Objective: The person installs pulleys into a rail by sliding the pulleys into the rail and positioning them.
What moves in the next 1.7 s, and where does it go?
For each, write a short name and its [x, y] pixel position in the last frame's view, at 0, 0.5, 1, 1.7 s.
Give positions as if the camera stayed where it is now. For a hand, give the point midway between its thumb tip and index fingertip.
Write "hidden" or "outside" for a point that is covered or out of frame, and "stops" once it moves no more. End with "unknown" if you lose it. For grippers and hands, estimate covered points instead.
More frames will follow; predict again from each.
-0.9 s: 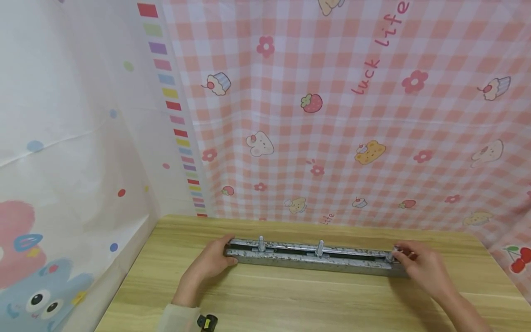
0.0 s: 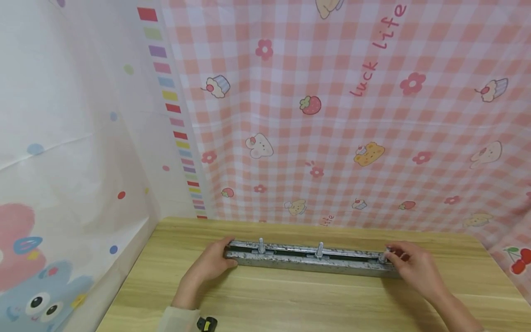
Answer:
small metal pulley with upright bolt: [384, 256] [381, 256] [376, 256] [373, 256]
right hand: [378, 246] [375, 246] [372, 247] [367, 247]

